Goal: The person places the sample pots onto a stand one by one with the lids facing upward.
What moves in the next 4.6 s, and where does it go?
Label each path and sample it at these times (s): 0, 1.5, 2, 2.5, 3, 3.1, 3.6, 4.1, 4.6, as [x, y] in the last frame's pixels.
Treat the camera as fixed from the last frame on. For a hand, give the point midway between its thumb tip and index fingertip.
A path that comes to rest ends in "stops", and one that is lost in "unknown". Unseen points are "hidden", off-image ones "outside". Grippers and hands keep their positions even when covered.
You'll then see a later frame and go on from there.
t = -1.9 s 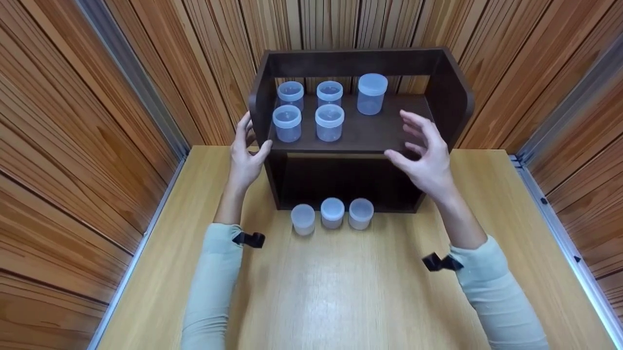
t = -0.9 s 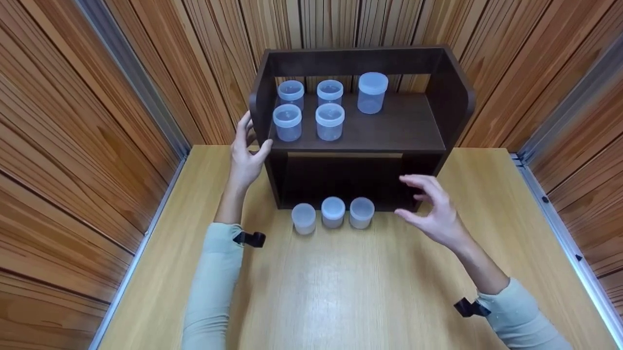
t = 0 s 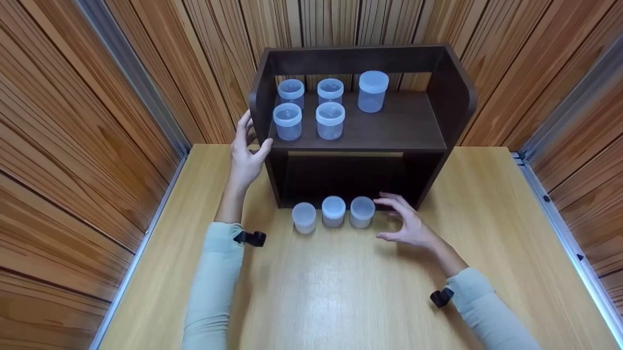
translucent plastic sample pot: [362, 212] [362, 212] [366, 210] [375, 201] [389, 176] [391, 165] [386, 123] [378, 113] [374, 115]
right hand: [381, 219] [364, 216] [370, 215] [379, 206] [393, 181] [395, 171] [391, 126] [381, 112] [378, 114]

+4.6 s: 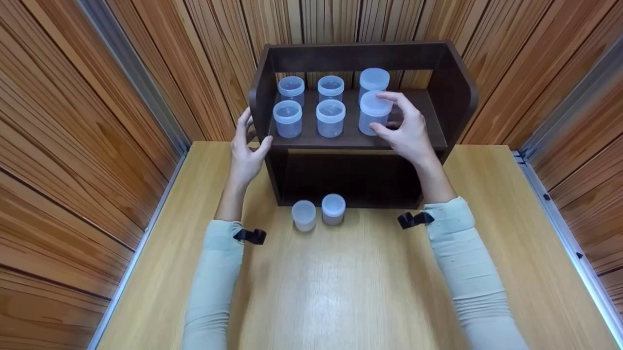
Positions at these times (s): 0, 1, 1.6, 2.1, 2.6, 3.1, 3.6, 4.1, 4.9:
right hand: [378, 111] [393, 122] [406, 154] [388, 183] [358, 204] [341, 209] [336, 212] [336, 213] [344, 207]

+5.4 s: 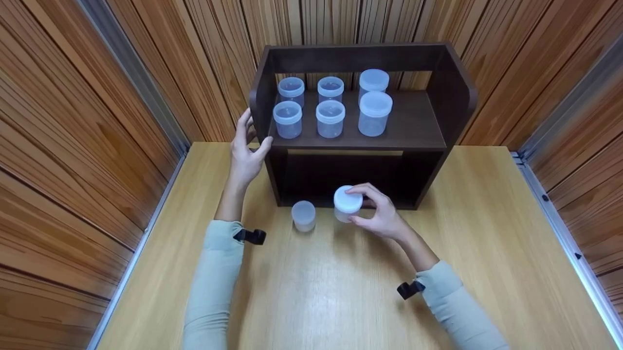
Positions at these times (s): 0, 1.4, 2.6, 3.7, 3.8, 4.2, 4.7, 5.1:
translucent plastic sample pot: [348, 203] [411, 169] [416, 102] [414, 92] stops
right hand: [352, 206] [418, 172] [419, 100] [417, 88] [417, 88] [417, 88] [421, 100] [422, 122]

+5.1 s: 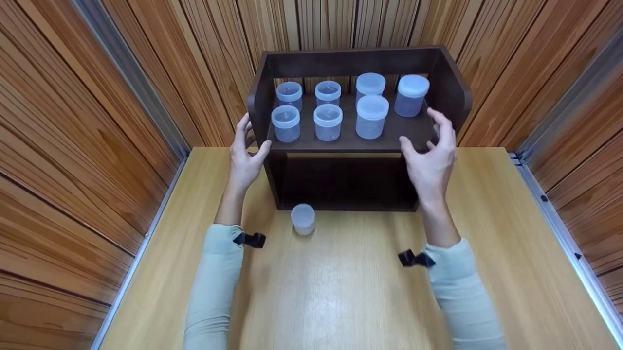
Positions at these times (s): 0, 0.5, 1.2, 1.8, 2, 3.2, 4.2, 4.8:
right hand: [419, 125] [416, 159] [386, 191] [356, 208] [346, 211] [307, 224] [308, 220] [319, 223]

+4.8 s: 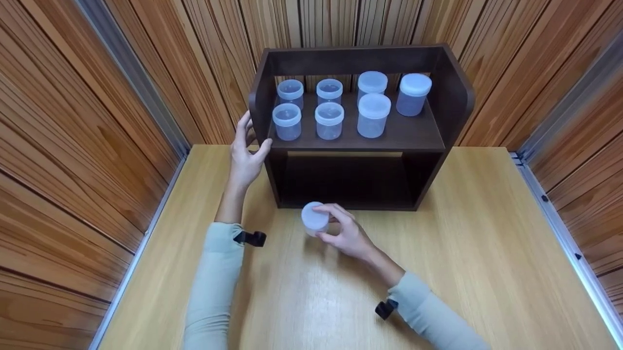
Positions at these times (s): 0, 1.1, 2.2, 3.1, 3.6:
translucent plastic sample pot: [315, 219] [364, 199] [423, 128] [415, 114] [415, 116]
right hand: [319, 222] [368, 204] [427, 127] [417, 108] [417, 112]

